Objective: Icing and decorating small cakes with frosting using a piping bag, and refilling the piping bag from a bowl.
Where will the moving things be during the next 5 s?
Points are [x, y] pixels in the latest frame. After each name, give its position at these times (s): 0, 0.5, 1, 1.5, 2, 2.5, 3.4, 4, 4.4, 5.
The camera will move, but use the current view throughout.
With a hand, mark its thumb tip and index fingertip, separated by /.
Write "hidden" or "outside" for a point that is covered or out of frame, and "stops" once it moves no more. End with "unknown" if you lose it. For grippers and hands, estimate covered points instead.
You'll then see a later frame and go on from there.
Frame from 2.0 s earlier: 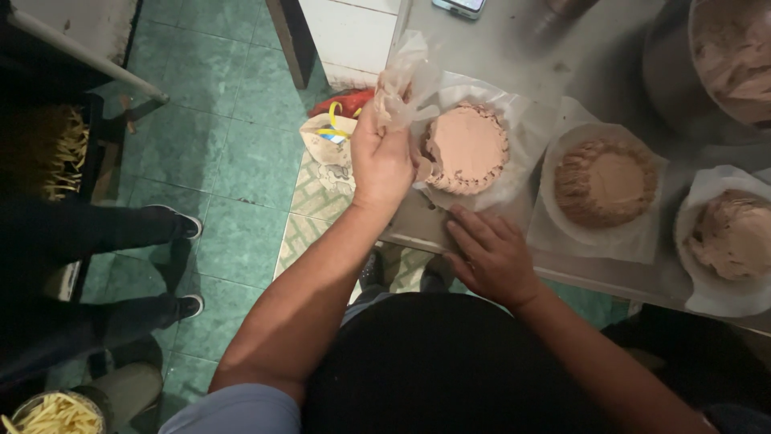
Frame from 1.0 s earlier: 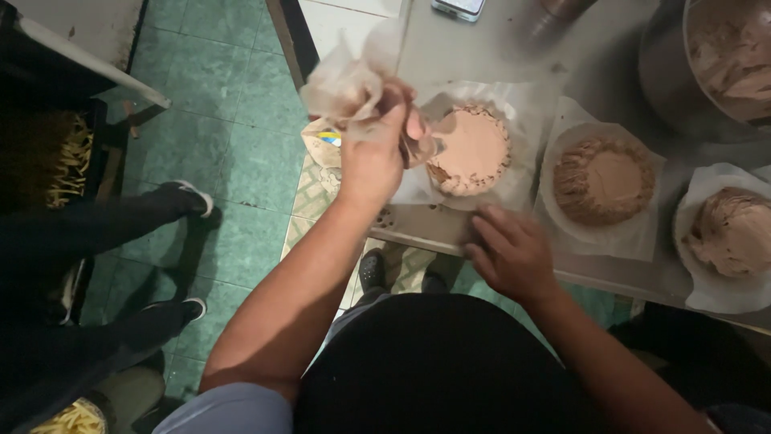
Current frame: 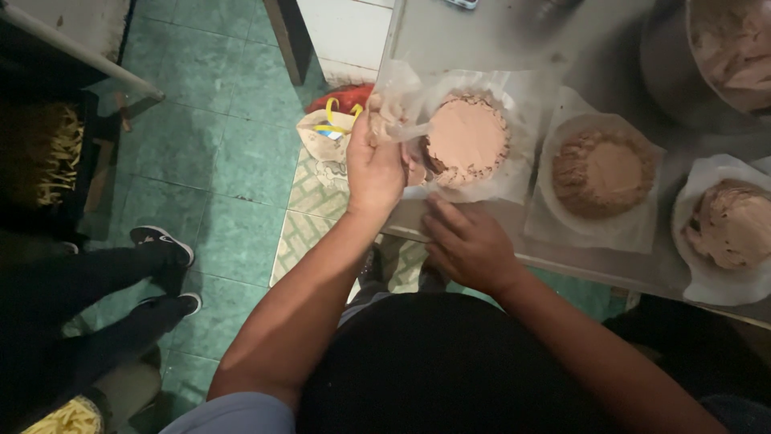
clear plastic piping bag with frosting: [394, 118] [394, 115] [401, 111] [406, 108] [411, 101] [391, 119] [407, 114] [415, 107] [421, 102] [355, 103]
frosted cake on parchment and plate: [466, 139] [466, 139] [466, 139] [466, 139] [466, 139] [471, 144] [469, 147] [469, 147] [469, 147] [480, 130]
left hand: [390, 121]/[398, 121] [390, 125]/[398, 123] [394, 122]/[402, 128] [400, 123]/[407, 116] [404, 111]/[408, 101] [399, 118]/[412, 151] [406, 122]/[416, 137] [411, 118]/[418, 113] [420, 114]/[423, 120] [383, 96]/[411, 125]
right hand: [427, 242]/[424, 218] [424, 241]/[419, 217] [421, 243]/[418, 220] [424, 247]/[420, 221] [428, 247]/[425, 223] [434, 245]/[430, 219] [427, 247]/[424, 219] [424, 249]/[425, 222] [429, 249]/[429, 221] [454, 239]/[459, 210]

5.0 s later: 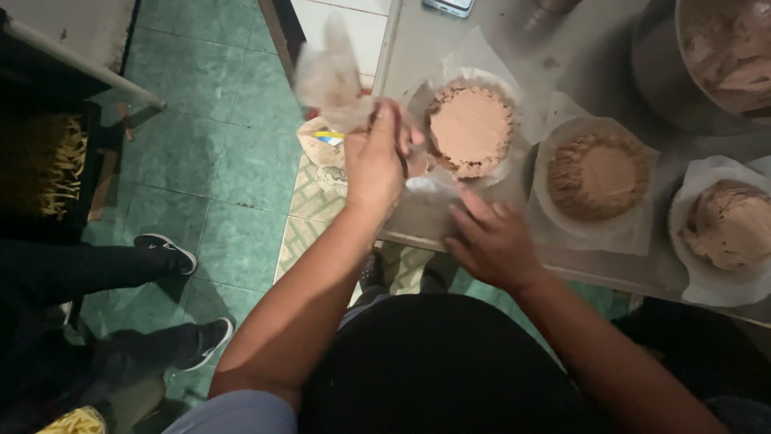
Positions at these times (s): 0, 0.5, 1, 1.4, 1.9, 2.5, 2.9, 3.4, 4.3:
clear plastic piping bag with frosting: [346, 102] [387, 106] [391, 110] [392, 108] [290, 99] [275, 86] [276, 81] [299, 86] [328, 92]
frosted cake on parchment and plate: [470, 128] [461, 124] [461, 124] [461, 124] [461, 124] [475, 120] [472, 115] [449, 112] [449, 112]
left hand: [373, 95]/[402, 124] [399, 112]/[404, 120] [403, 116]/[409, 131] [402, 118]/[409, 130] [337, 97]/[355, 103] [321, 88]/[338, 98] [326, 77]/[348, 89] [348, 79]/[366, 93] [356, 101]/[376, 127]
right hand: [448, 237]/[451, 207] [429, 234]/[430, 205] [423, 234]/[427, 204] [422, 233]/[425, 206] [514, 73]/[527, 36] [490, 61]/[500, 47] [490, 56]/[498, 50] [403, 155]/[391, 173] [415, 218]/[418, 190]

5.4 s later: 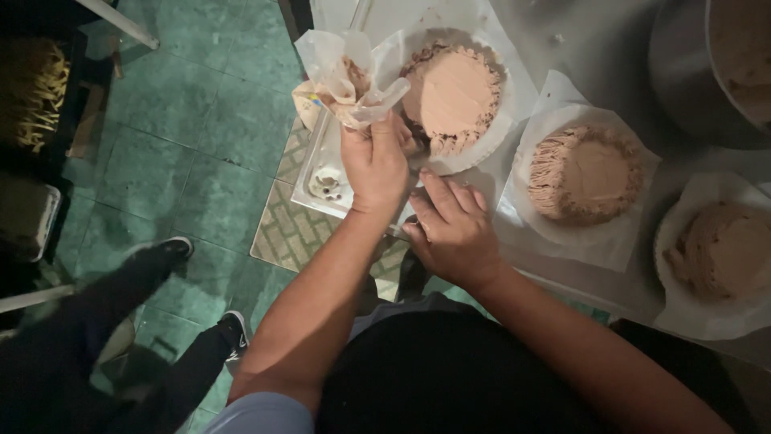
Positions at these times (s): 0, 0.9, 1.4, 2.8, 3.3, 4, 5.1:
clear plastic piping bag with frosting: [359, 96] [365, 90] [370, 88] [322, 60] [293, 59] [320, 58] [343, 48]
frosted cake on parchment and plate: [451, 95] [451, 95] [451, 95] [418, 107] stops
left hand: [380, 106]/[399, 132] [383, 106]/[399, 134] [386, 101]/[396, 122] [337, 72]/[345, 104] [320, 86]/[336, 88] [338, 93]/[344, 93] [349, 80]/[351, 66]
right hand: [402, 223]/[412, 192] [402, 224]/[413, 191] [401, 223]/[413, 193] [384, 226]/[377, 200] [375, 223]/[372, 196] stops

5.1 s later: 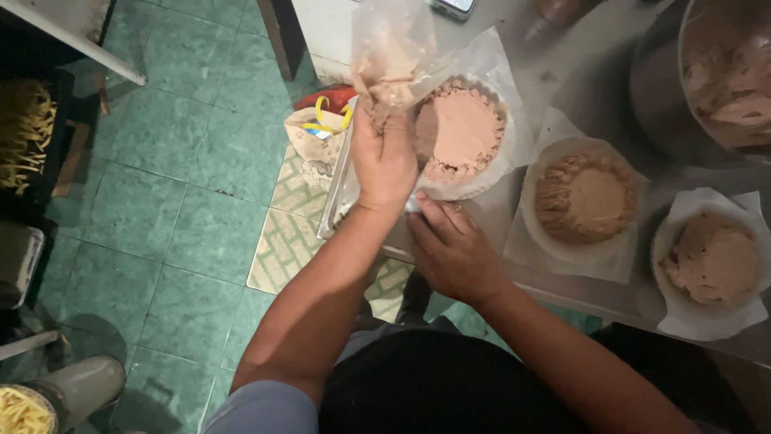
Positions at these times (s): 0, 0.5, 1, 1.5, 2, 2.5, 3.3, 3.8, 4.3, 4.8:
clear plastic piping bag with frosting: [390, 78] [346, 82] [365, 71] [370, 68] [386, 55] [525, 115] outside outside outside outside
frosted cake on parchment and plate: [459, 130] [459, 133] [575, 109] stops
left hand: [395, 106]/[397, 94] [371, 105]/[380, 110] [384, 107]/[388, 96] [388, 98]/[392, 97] [403, 91]/[408, 88] [523, 173]/[517, 184] outside outside outside outside
right hand: [413, 236]/[408, 211] [414, 242]/[413, 227] [413, 243]/[411, 216] [416, 241]/[412, 218] [421, 240]/[420, 219] [504, 264]/[511, 238] outside outside outside outside

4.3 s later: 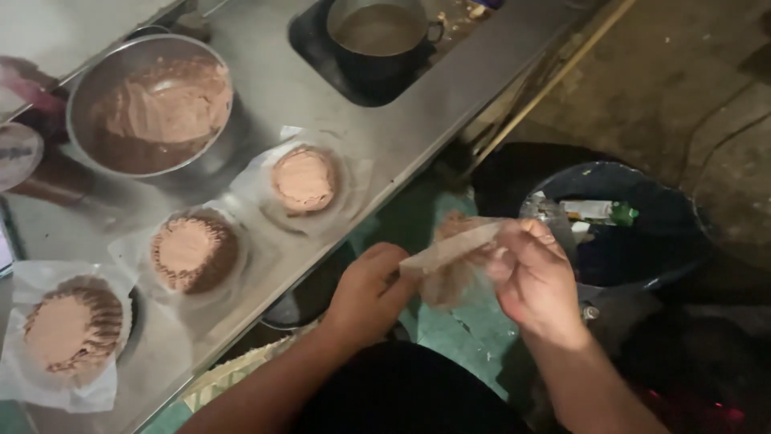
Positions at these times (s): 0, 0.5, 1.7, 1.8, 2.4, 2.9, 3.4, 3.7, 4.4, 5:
clear plastic piping bag with frosting: [455, 257] [494, 265] [600, 271] [578, 252] [468, 70] outside outside outside outside outside
metal spoon: hidden hidden hidden hidden hidden hidden [204, 97] [142, 88] [154, 123] [229, 94]
large metal bowl of frosting: [154, 111] [154, 111] [154, 111] [154, 111] [154, 111] [154, 111] [154, 111] [154, 111] [193, 85] [197, 63]
left hand: [410, 277]/[408, 272] [432, 250]/[422, 239] [467, 238]/[457, 225] [442, 229]/[437, 216] [372, 115]/[370, 98] [194, 108]/[191, 112] [205, 146]/[202, 147] [136, 122]/[152, 128] [154, 155]/[156, 172] [217, 117]/[225, 117]
right hand: [508, 231]/[512, 242] [549, 248]/[539, 261] [662, 244]/[651, 245] [604, 220]/[581, 207] [517, 36]/[496, 22] outside outside outside outside outside

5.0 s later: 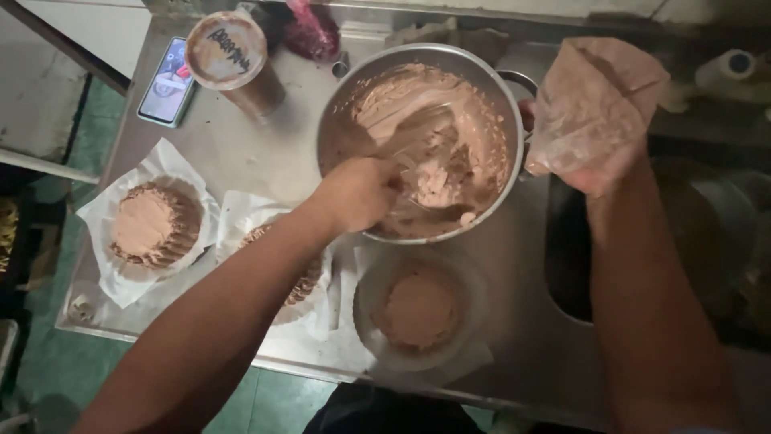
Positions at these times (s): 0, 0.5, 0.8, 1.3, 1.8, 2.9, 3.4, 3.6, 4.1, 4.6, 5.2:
clear plastic piping bag with frosting: [593, 108] [630, 199] [590, 225] [579, 259] [625, 281] [590, 245] [580, 265] [580, 265] [580, 262] [614, 274] [527, 257]
metal spoon: [419, 183] [456, 135] [559, 201] [604, 253] [674, 297] [553, 203] [446, 181] [449, 178] [589, 277] [632, 311] hidden
large metal bowl of frosting: [420, 145] [460, 168] stops
left hand: [389, 197]/[396, 193] [393, 171]/[405, 157] [512, 236]/[526, 209] [583, 256]/[597, 239] [643, 292]/[698, 278] [547, 197]/[532, 195] [435, 161]/[428, 156] [437, 160]/[429, 156] [558, 279]/[594, 264] [592, 318]/[626, 316] [359, 198]/[352, 183]
right hand: [583, 99]/[578, 84] [690, 203]/[601, 181] [606, 203]/[597, 182] [574, 221]/[546, 210] [578, 276]/[579, 221] [620, 232]/[609, 236] [573, 287]/[553, 246] [578, 283]/[561, 248] [563, 281]/[554, 221] [604, 322]/[560, 242] [540, 259]/[526, 233]

